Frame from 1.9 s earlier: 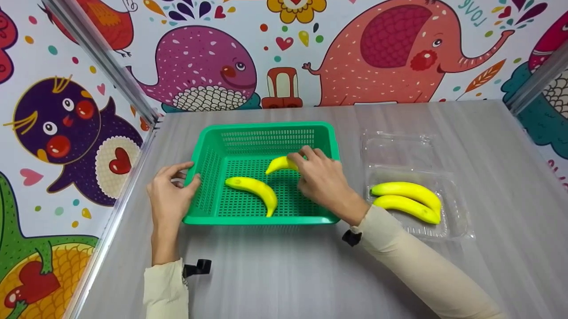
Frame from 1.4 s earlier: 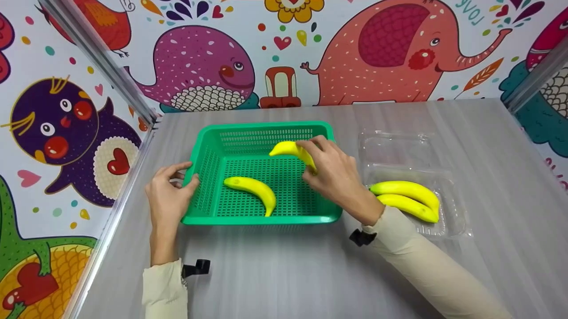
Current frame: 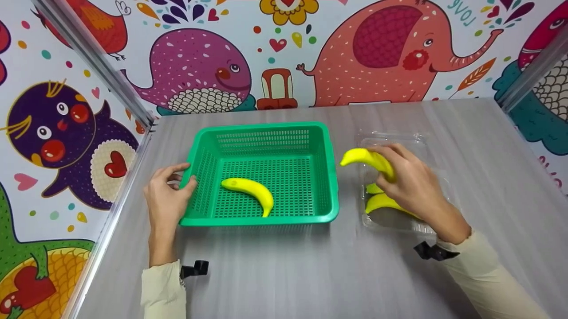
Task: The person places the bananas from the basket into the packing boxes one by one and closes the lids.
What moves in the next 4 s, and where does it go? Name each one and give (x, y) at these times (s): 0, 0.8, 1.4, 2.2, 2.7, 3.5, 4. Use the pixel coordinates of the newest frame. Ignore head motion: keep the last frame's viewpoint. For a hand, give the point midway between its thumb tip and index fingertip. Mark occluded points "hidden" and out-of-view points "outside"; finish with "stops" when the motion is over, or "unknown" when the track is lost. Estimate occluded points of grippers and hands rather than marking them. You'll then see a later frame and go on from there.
yellow banana: (372, 159) (400, 183) (403, 185) (403, 184) (404, 183) (415, 186) (415, 186)
right hand: (374, 167) (403, 191) (403, 194) (404, 191) (397, 188) (347, 181) (307, 187)

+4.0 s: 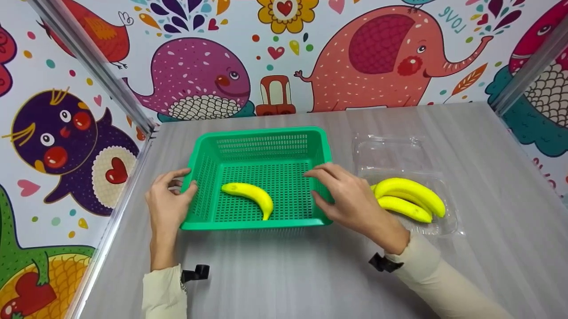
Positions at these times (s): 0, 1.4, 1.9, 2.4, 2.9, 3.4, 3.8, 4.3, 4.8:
right hand: (306, 190) (249, 198) (248, 195) (252, 199) (256, 201) (261, 204) (263, 203) (264, 202) (266, 195)

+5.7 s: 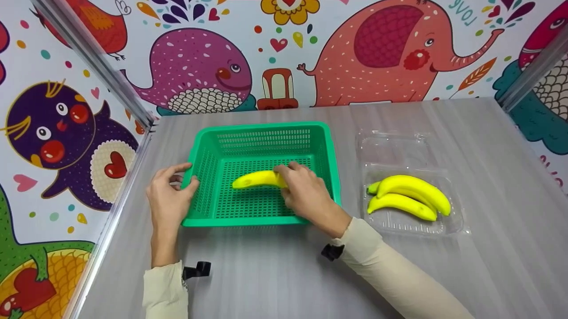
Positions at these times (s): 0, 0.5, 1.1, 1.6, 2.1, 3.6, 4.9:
yellow banana: (266, 178) (276, 171) (287, 167) (299, 166) (314, 168) (380, 184) (406, 199)
right hand: (278, 184) (288, 178) (299, 176) (311, 176) (327, 178) (392, 194) (422, 208)

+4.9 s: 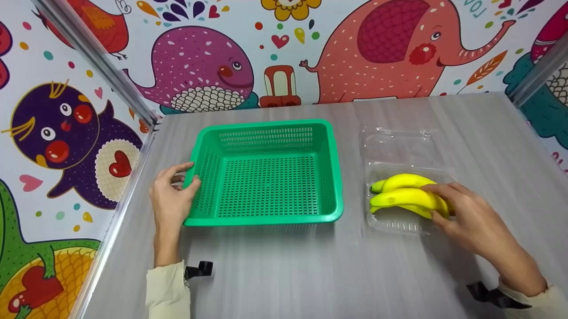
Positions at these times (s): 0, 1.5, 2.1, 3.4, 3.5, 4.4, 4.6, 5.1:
left hand: (193, 174) (194, 174) (192, 175) (329, 178) (336, 177) (377, 160) (376, 159) (368, 165)
right hand: (427, 207) (426, 213) (445, 192) (456, 165) (456, 165) stops

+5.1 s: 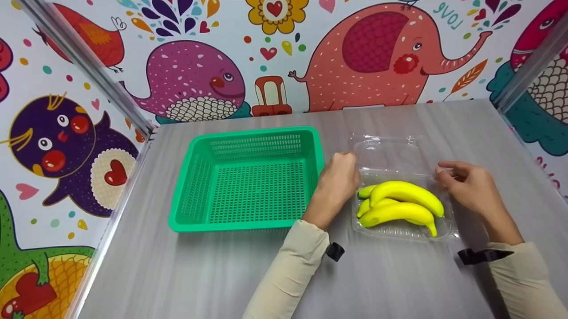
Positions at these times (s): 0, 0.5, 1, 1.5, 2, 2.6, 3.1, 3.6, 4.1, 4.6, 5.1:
clear plastic clamshell box: (399, 186) (399, 186) (400, 182) (402, 177) (403, 176) (404, 179) (404, 183) (405, 187) (405, 193) (405, 200) (405, 204)
left hand: (353, 171) (354, 171) (356, 166) (354, 157) (354, 154) (356, 151) (354, 152) (356, 153) (360, 159) (361, 172) (361, 191)
right hand: (435, 173) (434, 174) (437, 173) (443, 169) (449, 166) (457, 162) (462, 165) (463, 170) (465, 176) (466, 182) (469, 192)

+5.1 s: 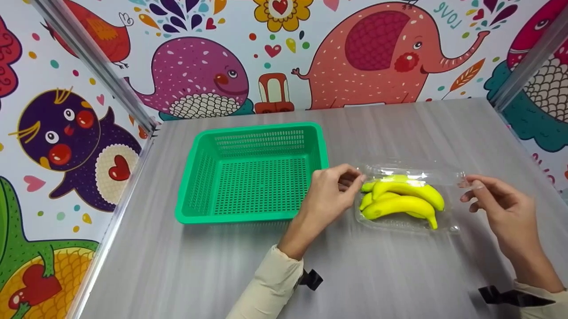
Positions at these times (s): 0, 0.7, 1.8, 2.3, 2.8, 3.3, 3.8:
left hand: (365, 182) (365, 200) (362, 217) (359, 208) (359, 202) (361, 204) (361, 205)
right hand: (468, 185) (467, 199) (457, 208) (454, 210) (452, 211) stops

